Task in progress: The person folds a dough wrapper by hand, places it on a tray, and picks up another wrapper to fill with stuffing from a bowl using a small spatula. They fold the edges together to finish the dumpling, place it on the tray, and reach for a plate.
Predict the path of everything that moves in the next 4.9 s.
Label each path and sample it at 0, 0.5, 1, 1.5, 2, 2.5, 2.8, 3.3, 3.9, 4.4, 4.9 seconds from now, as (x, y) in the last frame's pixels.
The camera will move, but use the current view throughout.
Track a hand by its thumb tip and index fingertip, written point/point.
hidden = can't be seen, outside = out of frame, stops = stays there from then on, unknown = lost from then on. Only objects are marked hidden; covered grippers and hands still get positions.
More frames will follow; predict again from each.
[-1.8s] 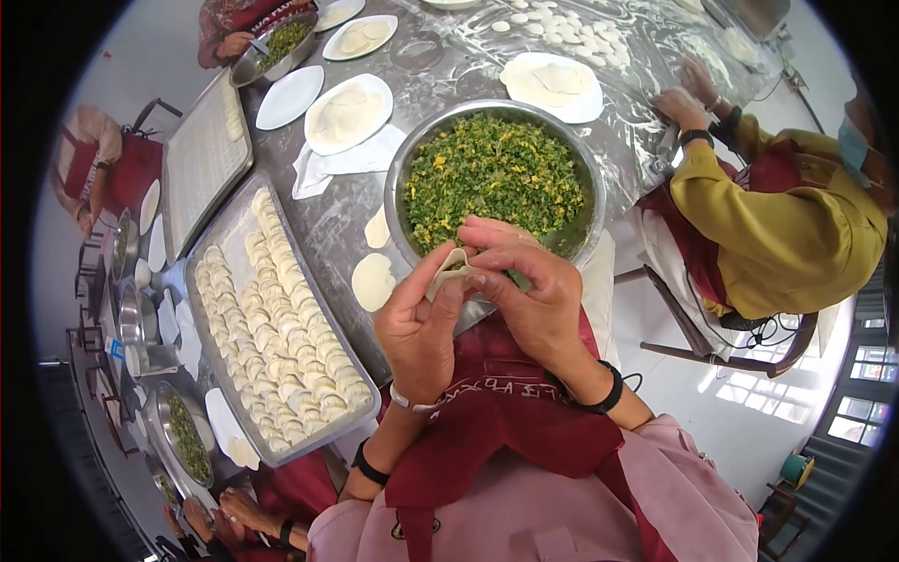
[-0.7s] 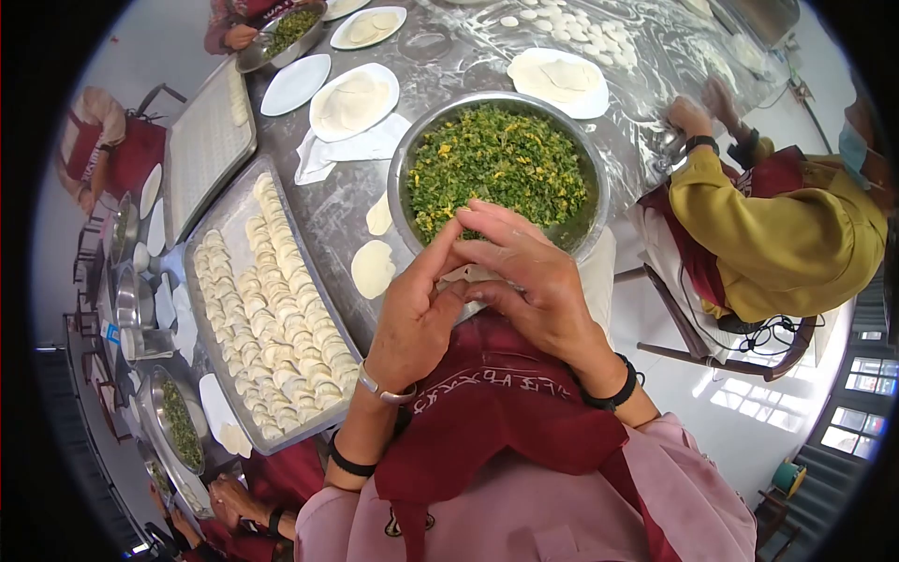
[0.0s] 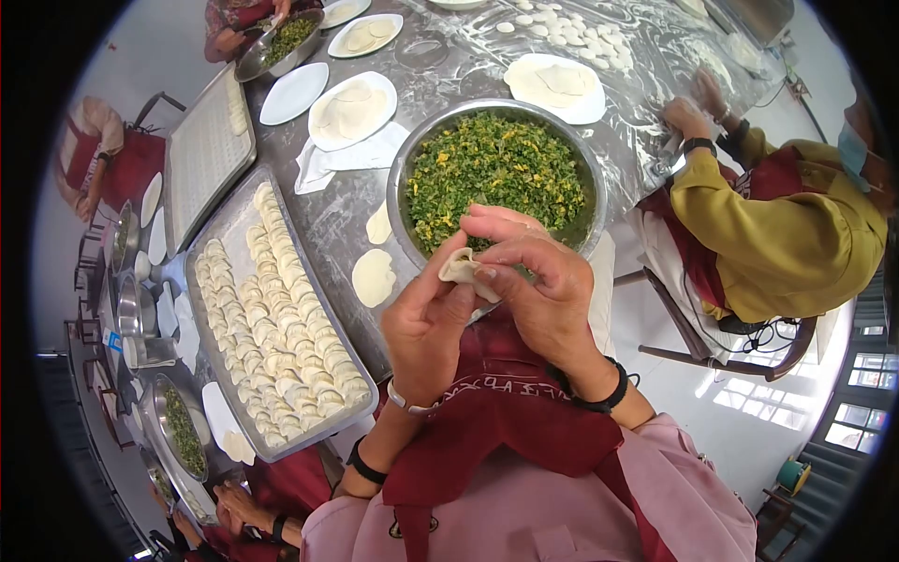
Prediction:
folded dumpling: (462, 271) (468, 275) (470, 280) (472, 283) (477, 285) (467, 286) (462, 291) (469, 278) (466, 285) (470, 297) (474, 317)
left hand: (468, 281)/(463, 238) (463, 280)/(459, 236) (474, 294)/(473, 245) (474, 295)/(473, 243) (471, 304)/(466, 253) (470, 299)/(462, 258) (437, 287)/(461, 246) (443, 284)/(460, 239) (445, 288)/(467, 242) (431, 282)/(477, 254) (440, 283)/(487, 277)
right hand: (481, 275)/(480, 257) (470, 283)/(466, 252) (471, 290)/(462, 258) (466, 295)/(458, 272) (460, 312)/(440, 266) (452, 297)/(441, 248) (457, 308)/(447, 243) (461, 284)/(463, 225) (483, 278)/(474, 259) (479, 293)/(471, 274) (485, 315)/(473, 302)

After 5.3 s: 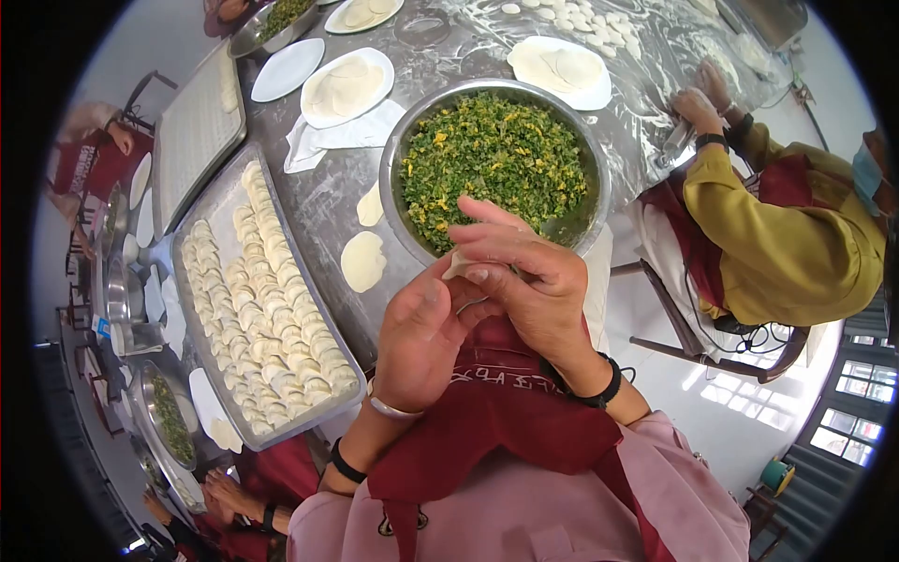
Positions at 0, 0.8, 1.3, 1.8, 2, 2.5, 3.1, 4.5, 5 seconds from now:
folded dumpling: (462, 268) (480, 286) (472, 274) (473, 277) (464, 277) (300, 246) (231, 196) (238, 202) (238, 202)
small metal spatula: hidden hidden hidden hidden hidden (514, 267) (514, 267) (511, 253) (547, 214)
left hand: (428, 281)/(475, 249) (431, 280)/(483, 262) (418, 275)/(470, 249) (421, 266)/(473, 241) (413, 264)/(472, 234) (294, 253)/(304, 220) (227, 200)/(226, 186) (358, 255)/(354, 245) (364, 266)/(364, 261)
right hand: (470, 271)/(462, 257) (467, 281)/(459, 268) (464, 296)/(456, 236) (454, 296)/(451, 229) (461, 280)/(462, 212) (525, 251)/(516, 223) (551, 273)/(549, 261) (536, 295)/(519, 278) (567, 212)/(564, 203)

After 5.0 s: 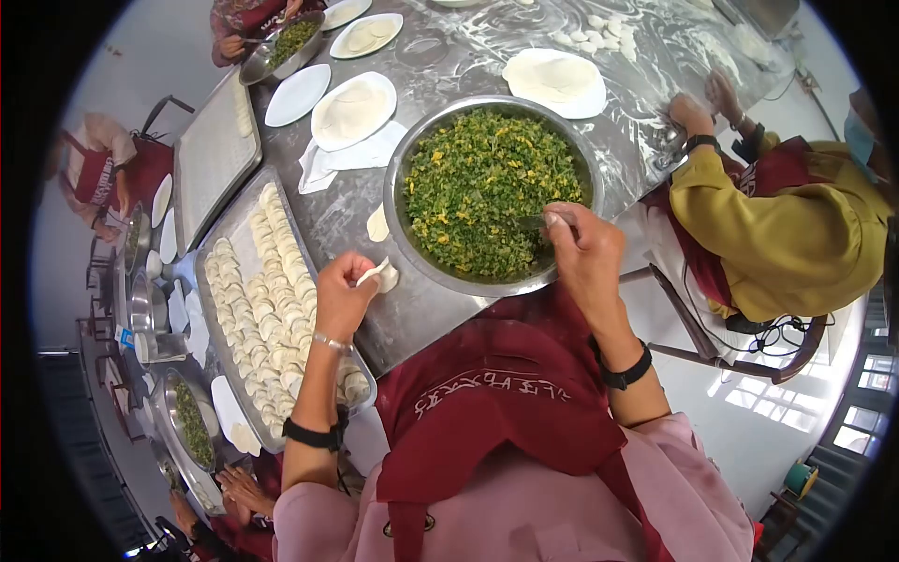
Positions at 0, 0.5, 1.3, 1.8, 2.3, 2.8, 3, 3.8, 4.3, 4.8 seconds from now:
round dough wrapper: (379, 277) (410, 295) (416, 249) (418, 229) (433, 253) stops
small metal spatula: (537, 222) (507, 218) (508, 206) (448, 249) (501, 240) (482, 242) (489, 251) (481, 257) (472, 274) (471, 274)
left hand: (372, 278)/(372, 273) (387, 289)/(402, 267) (378, 243)/(408, 221) (374, 217)/(412, 195) (388, 241)/(425, 222) (390, 244)/(428, 224) stops
right hand: (554, 219)/(551, 210) (522, 204)/(513, 206) (546, 189)/(535, 190) (482, 283)/(465, 268) (534, 223)/(522, 221) (533, 238)/(523, 228) (529, 252)/(523, 244) (521, 273)/(514, 260) (507, 298)/(496, 282) (508, 300)/(496, 286)

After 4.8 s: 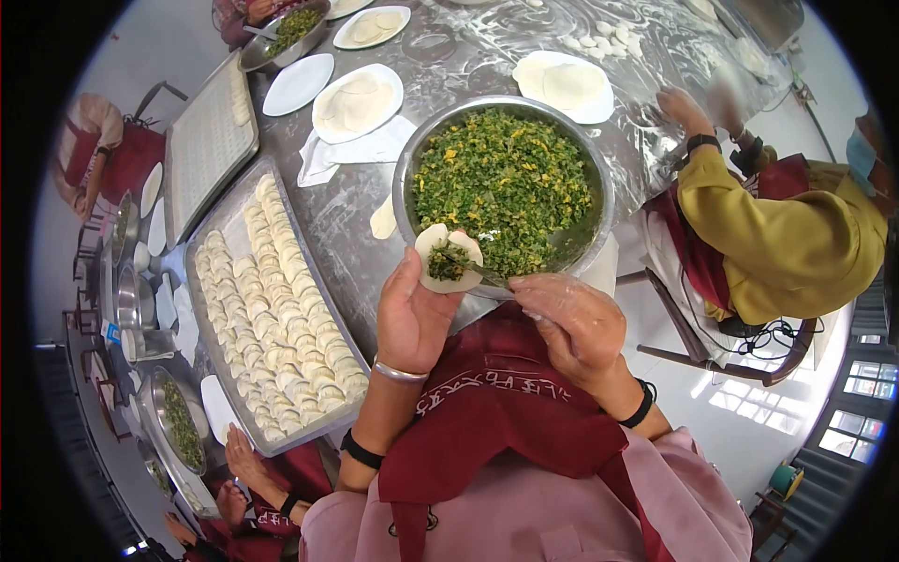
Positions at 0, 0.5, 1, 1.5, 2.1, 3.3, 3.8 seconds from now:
round dough wrapper: (448, 260) (453, 263) hidden hidden (466, 272) stops
small metal spatula: (496, 278) (550, 228) (548, 223) (549, 227) (532, 252) hidden hidden
right hand: (533, 306)/(525, 292) (594, 247)/(590, 236) (601, 235)/(594, 220) (603, 238)/(597, 223) (573, 237)/(561, 235) (530, 309)/(527, 281) (490, 275)/(489, 259)

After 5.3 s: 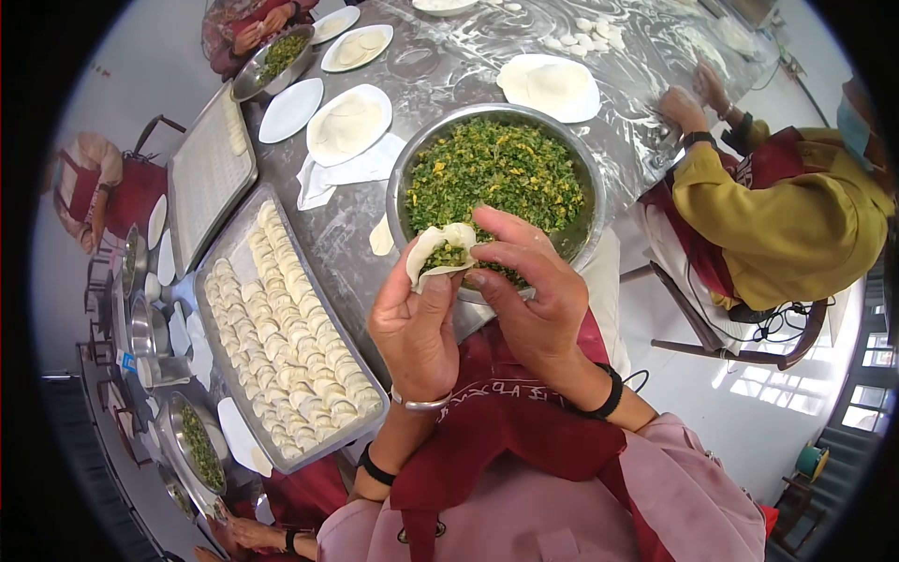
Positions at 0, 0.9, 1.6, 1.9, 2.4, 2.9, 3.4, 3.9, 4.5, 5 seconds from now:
round dough wrapper: (442, 254) (443, 254) (445, 258) (452, 258) (449, 260) (457, 269) (454, 258) (448, 255) (452, 261) (452, 268)
left hand: (436, 273)/(427, 234) (434, 272)/(431, 235) (441, 279)/(430, 237) (448, 278)/(435, 236) (448, 278)/(434, 239) (466, 289)/(454, 245) (442, 276)/(440, 243) (429, 273)/(428, 240) (443, 275)/(446, 243) (442, 278)/(445, 246)
right hand: (474, 275)/(481, 247) (479, 277)/(488, 238) (483, 274)/(486, 255) (486, 276)/(489, 253) (506, 262)/(507, 247) (484, 272)/(478, 255) (503, 267)/(493, 245) (466, 276)/(472, 240) (477, 269)/(473, 243) (468, 282)/(465, 251)

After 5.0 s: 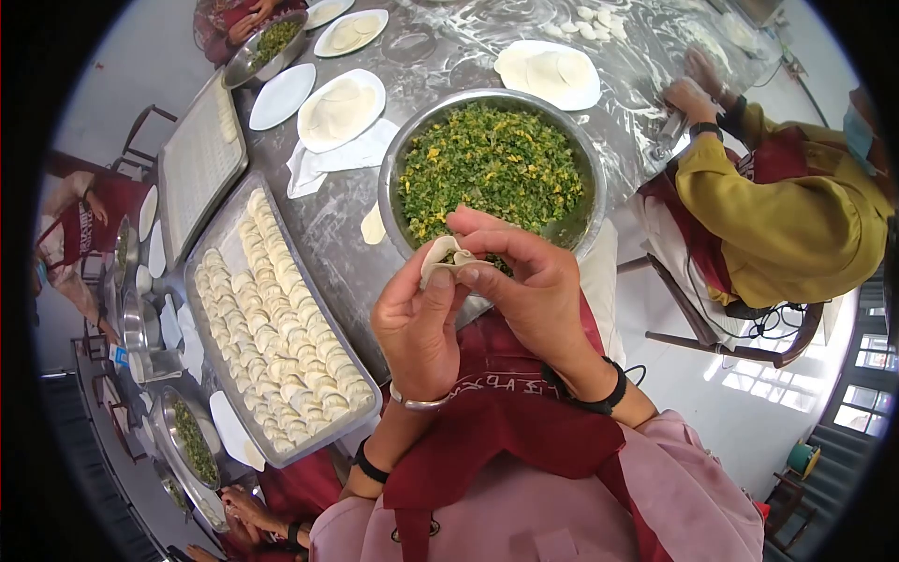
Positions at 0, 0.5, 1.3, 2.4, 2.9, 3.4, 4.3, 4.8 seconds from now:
round dough wrapper: (447, 260) (451, 271) (451, 287) (456, 329) (455, 340) (460, 345) (465, 361) (454, 353)
left hand: (436, 271)/(439, 237) (452, 277)/(453, 246) (446, 300)/(451, 250) (457, 342)/(452, 294) (464, 352)/(449, 292) (468, 353)/(451, 297) (472, 369)/(470, 321) (470, 359)/(461, 317)
right hand: (463, 276)/(460, 242) (472, 275)/(472, 257) (473, 295)/(464, 276) (467, 339)/(461, 300) (458, 351)/(442, 320) (454, 361)/(447, 343) (460, 374)/(448, 358) (456, 362)/(436, 332)

